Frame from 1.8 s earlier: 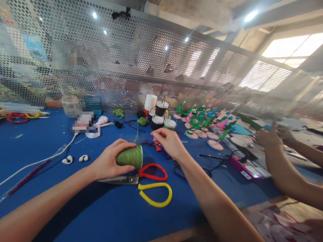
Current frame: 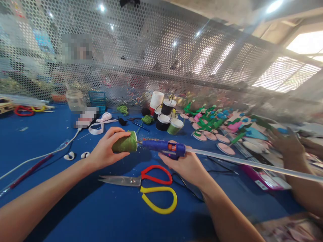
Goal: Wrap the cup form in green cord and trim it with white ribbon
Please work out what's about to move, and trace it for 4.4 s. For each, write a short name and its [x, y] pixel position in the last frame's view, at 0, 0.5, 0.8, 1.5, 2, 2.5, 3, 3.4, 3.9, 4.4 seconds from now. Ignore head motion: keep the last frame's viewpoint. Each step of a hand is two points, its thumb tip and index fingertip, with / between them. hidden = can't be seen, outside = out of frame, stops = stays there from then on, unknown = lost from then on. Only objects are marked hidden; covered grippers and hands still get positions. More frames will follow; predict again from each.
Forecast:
cup wrapped in green cord: [125, 143] [126, 144] [127, 145] [128, 147] [129, 148] [129, 149] [128, 148] [126, 146] stops
left hand: [127, 149]/[130, 135] [127, 150]/[131, 137] [127, 151]/[133, 139] [127, 152]/[136, 145] [126, 153]/[135, 146] [127, 153]/[135, 147] [127, 153]/[134, 145] [126, 152]/[133, 142] [125, 150]/[131, 138] [126, 150]/[131, 138]

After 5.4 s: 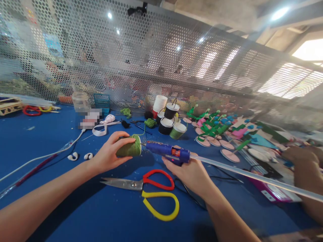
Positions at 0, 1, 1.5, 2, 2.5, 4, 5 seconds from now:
cup wrapped in green cord: [129, 147] [129, 147] [131, 150] [129, 143] [129, 145] [137, 165] [137, 163]
blue hot glue gun: [170, 153] [170, 152] [168, 148] [175, 135] [159, 149] stops
left hand: [130, 152]/[135, 141] [130, 154]/[135, 143] [130, 156]/[138, 148] [130, 150]/[135, 138] [129, 151]/[136, 140] [139, 176]/[140, 155] [136, 172]/[142, 158]
right hand: [165, 156]/[164, 161] [165, 157]/[166, 161] [164, 153]/[164, 158] [168, 140]/[172, 144] [156, 141]/[163, 150] [147, 141]/[149, 146] [147, 145]/[151, 148]

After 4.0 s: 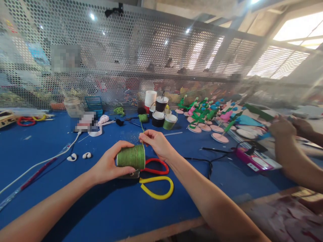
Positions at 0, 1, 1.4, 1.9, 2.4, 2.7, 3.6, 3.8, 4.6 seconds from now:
cup wrapped in green cord: [131, 157] [132, 156] [132, 156] [129, 156] [129, 156] [130, 157] [133, 164] [130, 159] [126, 150]
blue hot glue gun: [150, 140] [150, 140] [150, 140] [150, 140] [150, 140] [150, 140] [150, 140] [150, 140] [156, 135]
left hand: [134, 167]/[134, 148] [131, 164]/[135, 150] [128, 162]/[136, 152] [131, 150]/[130, 144] [133, 161]/[131, 146] [133, 162]/[132, 147] [135, 169]/[136, 151] [133, 163]/[134, 148] [129, 157]/[129, 142]
right hand: [138, 134]/[141, 139] [137, 137]/[142, 140] [136, 140]/[140, 140] [134, 142]/[137, 138] [136, 138]/[137, 142] [135, 139]/[139, 141] [119, 142]/[123, 143] [137, 128]/[137, 130] [161, 142]/[160, 136]

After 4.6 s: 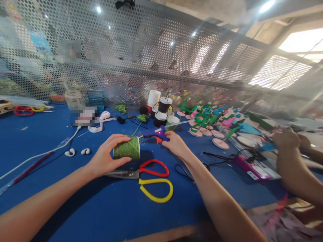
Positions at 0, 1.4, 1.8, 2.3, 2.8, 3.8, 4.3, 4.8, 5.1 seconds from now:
cup wrapped in green cord: [127, 149] [120, 141] [121, 142] [122, 143] [123, 144] [126, 145] [124, 144] [123, 143] [122, 142]
blue hot glue gun: [158, 135] [160, 143] stops
left hand: [129, 156]/[130, 141] [124, 147]/[122, 133] [124, 147]/[122, 134] [125, 150]/[125, 136] [124, 152]/[127, 139] [124, 153]/[130, 143] [124, 151]/[127, 139] [124, 150]/[127, 138] [124, 149]/[125, 136]
right hand: [162, 143]/[161, 137] [155, 149]/[156, 151] [156, 150]/[156, 152] [157, 149]/[157, 151] [157, 146]/[157, 150] [158, 146]/[162, 151] [158, 147]/[159, 151] stops

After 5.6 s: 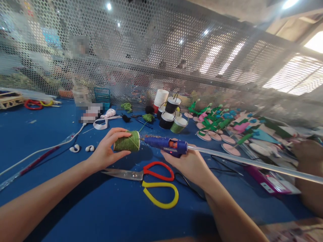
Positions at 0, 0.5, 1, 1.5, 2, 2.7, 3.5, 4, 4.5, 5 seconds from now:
cup wrapped in green cord: [127, 141] [126, 140] [126, 140] [125, 140] [127, 141] [130, 144] [132, 147] [124, 137] [129, 145] [134, 153]
blue hot glue gun: [168, 145] [167, 146] [166, 147] [167, 146] [169, 144] [169, 143] [169, 139] [164, 137] [156, 144] [156, 144]
left hand: [129, 149]/[131, 136] [129, 148]/[129, 133] [129, 147]/[128, 133] [129, 146]/[128, 132] [129, 149]/[130, 135] [128, 151]/[134, 142] [129, 153]/[136, 147] [128, 142]/[124, 129] [130, 148]/[132, 136] [136, 160]/[139, 138]
right hand: [163, 150]/[163, 153] [162, 150]/[163, 153] [162, 153]/[160, 154] [162, 152]/[162, 156] [164, 150]/[163, 155] [166, 148]/[168, 154] [161, 147]/[168, 153] [160, 138]/[165, 147] [154, 134]/[152, 145] [143, 129]/[143, 132]

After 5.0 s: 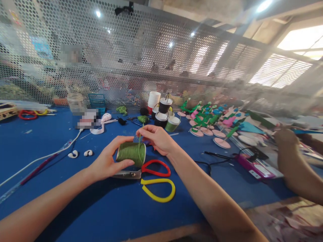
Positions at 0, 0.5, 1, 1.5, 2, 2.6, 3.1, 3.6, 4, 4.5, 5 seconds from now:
cup wrapped in green cord: [132, 154] [132, 158] [132, 159] [132, 156] [131, 154] [128, 146] [132, 152] [132, 153] [134, 157] [132, 154] [125, 143]
blue hot glue gun: [150, 143] [150, 143] [150, 143] [150, 143] [150, 143] [150, 143] [150, 143] [150, 143] [150, 143] [150, 143] [158, 138]
left hand: [134, 160]/[135, 140] [136, 157]/[134, 148] [134, 161]/[135, 148] [133, 161]/[134, 145] [133, 161]/[134, 144] [131, 154]/[128, 134] [134, 158]/[131, 141] [135, 158]/[131, 143] [137, 164]/[133, 146] [135, 160]/[135, 143] [129, 149]/[125, 133]
right hand: [138, 131]/[138, 134] [146, 124]/[148, 129] [141, 128]/[144, 134] [138, 132]/[143, 137] [136, 136]/[140, 142] [131, 154]/[132, 153] [144, 134]/[143, 147] [137, 136]/[139, 137] [126, 137]/[129, 136] [159, 134]/[157, 136] [164, 146]/[163, 139]

